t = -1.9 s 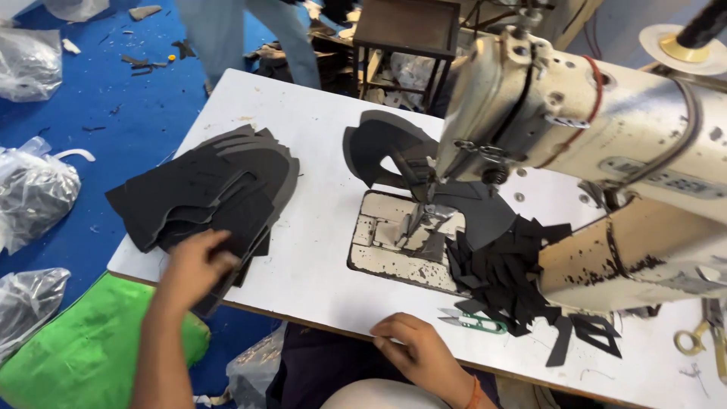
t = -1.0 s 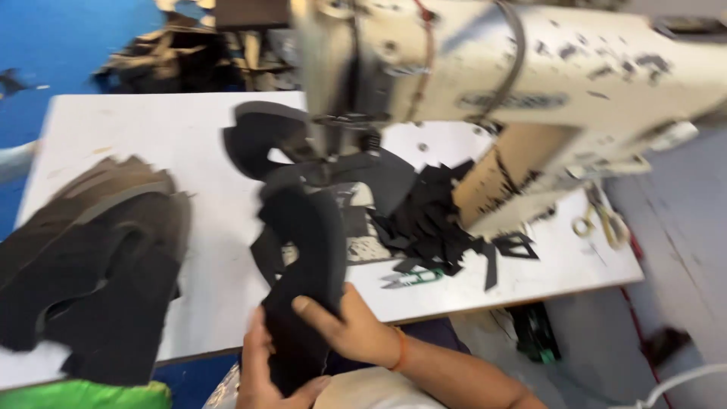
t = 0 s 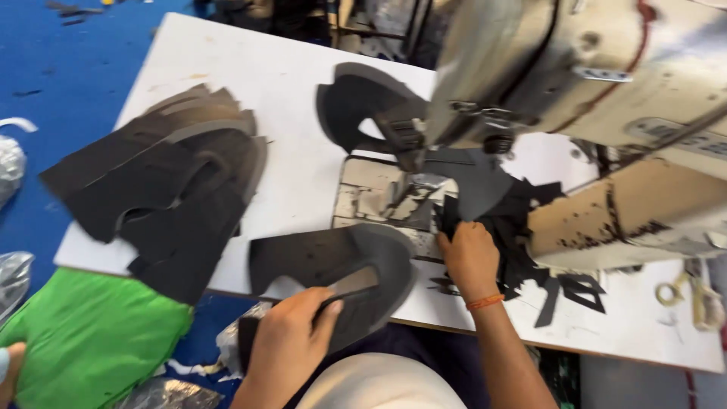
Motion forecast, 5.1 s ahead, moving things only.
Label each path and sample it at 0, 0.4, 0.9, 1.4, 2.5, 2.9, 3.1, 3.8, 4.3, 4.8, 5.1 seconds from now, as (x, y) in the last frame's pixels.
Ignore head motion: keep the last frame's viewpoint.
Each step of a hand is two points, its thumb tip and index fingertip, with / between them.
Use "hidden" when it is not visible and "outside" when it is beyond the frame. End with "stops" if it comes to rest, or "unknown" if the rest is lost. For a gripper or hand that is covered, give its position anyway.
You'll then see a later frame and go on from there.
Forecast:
black shoe upper: (341, 278) (361, 272) (396, 268) (402, 279) (488, 233) (403, 227) (400, 224) (399, 224) (414, 219) (418, 218) (409, 212)
black shoe upper: (386, 123) (386, 123) (386, 123) (386, 123) (386, 123) (386, 123) (386, 123) (386, 123) (386, 123) (341, 150) (331, 150)
small black fabric strip: (452, 218) (504, 248) (372, 310) (391, 316) (435, 268) (393, 226) (393, 222) (393, 218) (390, 222) (391, 220) (386, 215)
left hand: (334, 305)/(327, 296) (341, 300)/(335, 289) (363, 300)/(363, 279) (386, 315)/(375, 286) (430, 260)/(425, 256) (398, 188)/(399, 189) (394, 185)/(396, 186) (397, 187)/(395, 189) (397, 193)/(395, 189) (395, 191)/(393, 185) (394, 187)/(392, 183)
right hand: (438, 234)/(460, 238) (492, 271)/(497, 269) (387, 344)/(381, 328) (410, 319)/(415, 301) (451, 268)/(457, 243) (420, 207)/(419, 182) (419, 203)/(418, 178) (426, 198)/(426, 172) (627, 240)/(671, 245) (417, 156)/(397, 132) (393, 141)/(376, 124)

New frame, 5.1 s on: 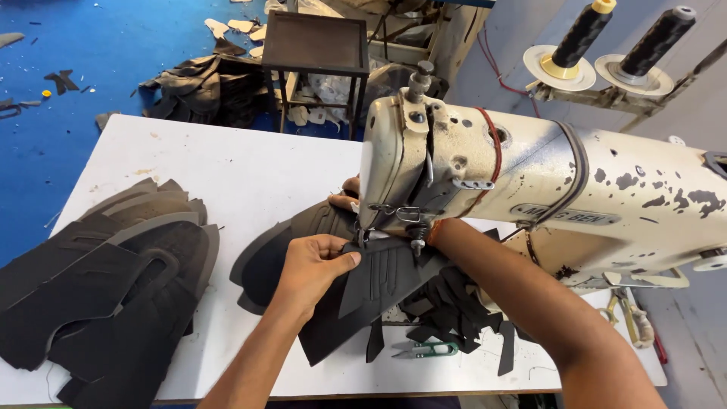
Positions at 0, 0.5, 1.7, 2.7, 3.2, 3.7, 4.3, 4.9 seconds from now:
black shoe upper: (375, 278) (376, 273) (363, 282) (363, 282) (359, 272) (346, 264) (352, 238) (348, 229)
black shoe upper: (295, 233) (299, 231) (348, 179) stops
small black fabric strip: (353, 284) (348, 280) (364, 272) (359, 277) (356, 267) hidden hidden hidden
left hand: (358, 257)/(356, 253) (355, 252)/(354, 249) (360, 252)/(360, 248) (361, 258)/(361, 250) (358, 258)/(360, 238) (360, 252)/(355, 238) (355, 243)/(341, 241) (355, 234)/(337, 225)
right hand: (353, 211)/(337, 197) (393, 180)/(390, 170) (381, 284)/(385, 254) (371, 281)/(386, 251) (380, 268)/(384, 248) (379, 259)/(379, 259) (379, 288)/(385, 257) (374, 282)/(385, 251)

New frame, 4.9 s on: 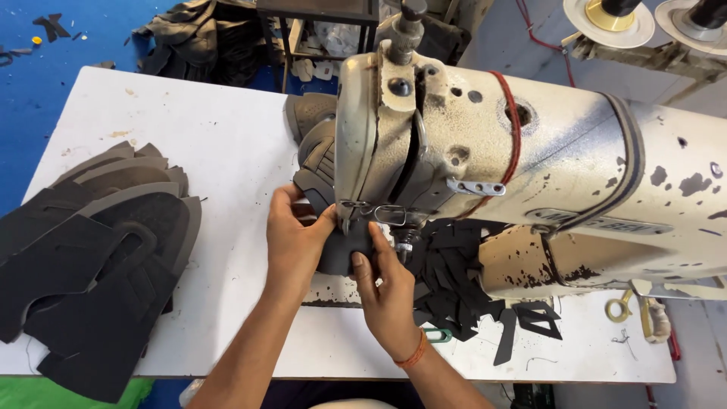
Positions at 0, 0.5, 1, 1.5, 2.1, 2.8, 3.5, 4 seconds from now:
black shoe upper: (329, 199) (317, 264) (327, 281) (326, 274) (323, 263) (250, 248) (292, 212) (307, 162)
left hand: (336, 205)/(318, 194) (335, 224)/(315, 227) (341, 234)/(339, 237) (343, 230)/(337, 229) (341, 215)/(339, 212) (340, 190)/(340, 179) (336, 233)/(341, 249) (338, 204)/(345, 214)
right hand: (356, 259)/(371, 225) (395, 252)/(399, 235) (364, 265)/(359, 236) (378, 267)/(379, 247) (365, 260)/(359, 249) (356, 249)/(357, 239) (357, 256)/(359, 237) (383, 260)/(381, 233)

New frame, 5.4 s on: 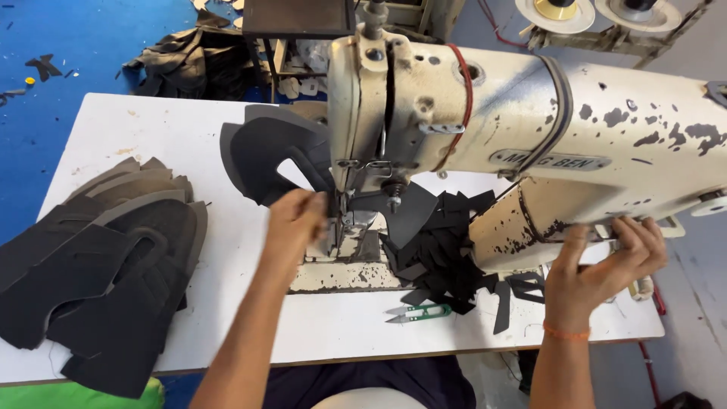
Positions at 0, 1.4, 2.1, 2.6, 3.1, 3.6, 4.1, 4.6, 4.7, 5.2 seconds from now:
black shoe upper: (123, 278) (107, 269) (305, 300) (350, 321) (362, 315) (392, 296) (388, 306) (383, 306) (382, 306) (387, 313)
small black fabric strip: hidden hidden hidden hidden (470, 195) (358, 348) (370, 349) (372, 355) (372, 356) (373, 370)
left hand: (312, 199)/(317, 202) (171, 267)/(126, 225) (253, 341)/(248, 334) (320, 350)/(321, 337) (343, 332)/(341, 319) (346, 318)/(357, 309) (366, 336)/(363, 312) (369, 338)/(365, 318) (368, 343)/(362, 316) (369, 357)/(372, 341)
right hand: (582, 233)/(611, 231) (359, 326)/(361, 320) (352, 316)/(352, 308) (447, 229)/(446, 215) (476, 229)/(490, 211) (360, 382)/(350, 362) (384, 339)/(381, 312) (385, 342)/(388, 326) (387, 338)/(390, 326) (392, 343)/(395, 332)

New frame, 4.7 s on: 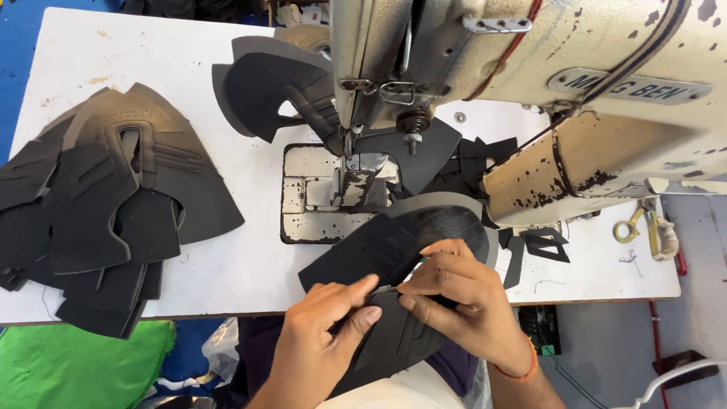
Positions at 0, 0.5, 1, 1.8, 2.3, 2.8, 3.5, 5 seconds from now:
black shoe upper: (303, 102) (303, 102) (303, 102) (303, 102) (303, 102) (303, 102) (278, 106) (312, 71)
black shoe upper: (398, 270) (404, 278) (405, 275) (357, 217) (355, 216) (370, 206) (374, 190) (353, 153)
small black fabric strip: (384, 324) (386, 339) (384, 335) (358, 207) (356, 208) (349, 208) (352, 196) (336, 153)
left hand: (379, 310)/(373, 280) (381, 324)/(384, 307) (384, 314)/(385, 305) (352, 170)/(353, 170) (351, 168)/(351, 167) (352, 171)/(351, 169) (354, 167)/(353, 160) (336, 119)/(342, 112)
right hand: (401, 305)/(405, 292) (407, 310)/(411, 299) (412, 306)/(410, 295) (381, 195)/(375, 166) (380, 192)/(374, 161) (471, 201)/(475, 168) (401, 138)/(391, 120) (427, 137)/(423, 128)

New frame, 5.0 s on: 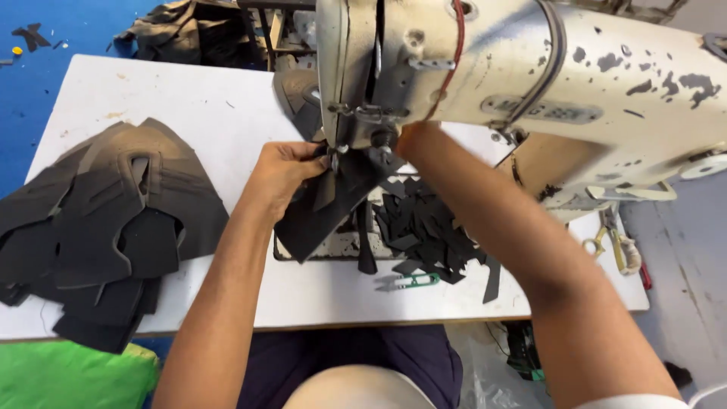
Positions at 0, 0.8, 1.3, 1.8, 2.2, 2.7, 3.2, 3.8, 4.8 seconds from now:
black shoe upper: (307, 119) (313, 92) stops
black shoe upper: (341, 187) (355, 224) (357, 219) (356, 219) (360, 216) (348, 218) (346, 219) (338, 210) (320, 202)
small black fabric strip: (326, 187) (335, 232) (337, 227) (338, 227) (341, 226) (337, 223) (336, 226) (333, 213) hidden
left hand: (327, 159)/(332, 153) (337, 204)/(336, 185) (336, 196)/(335, 189) (338, 197)/(337, 191) (336, 198)/(336, 201) (337, 195)/(331, 196) (336, 196)/(332, 199) (336, 197)/(332, 195) (335, 188)/(337, 171)
right hand: (408, 174)/(405, 166) (654, 280)/(630, 236) unknown

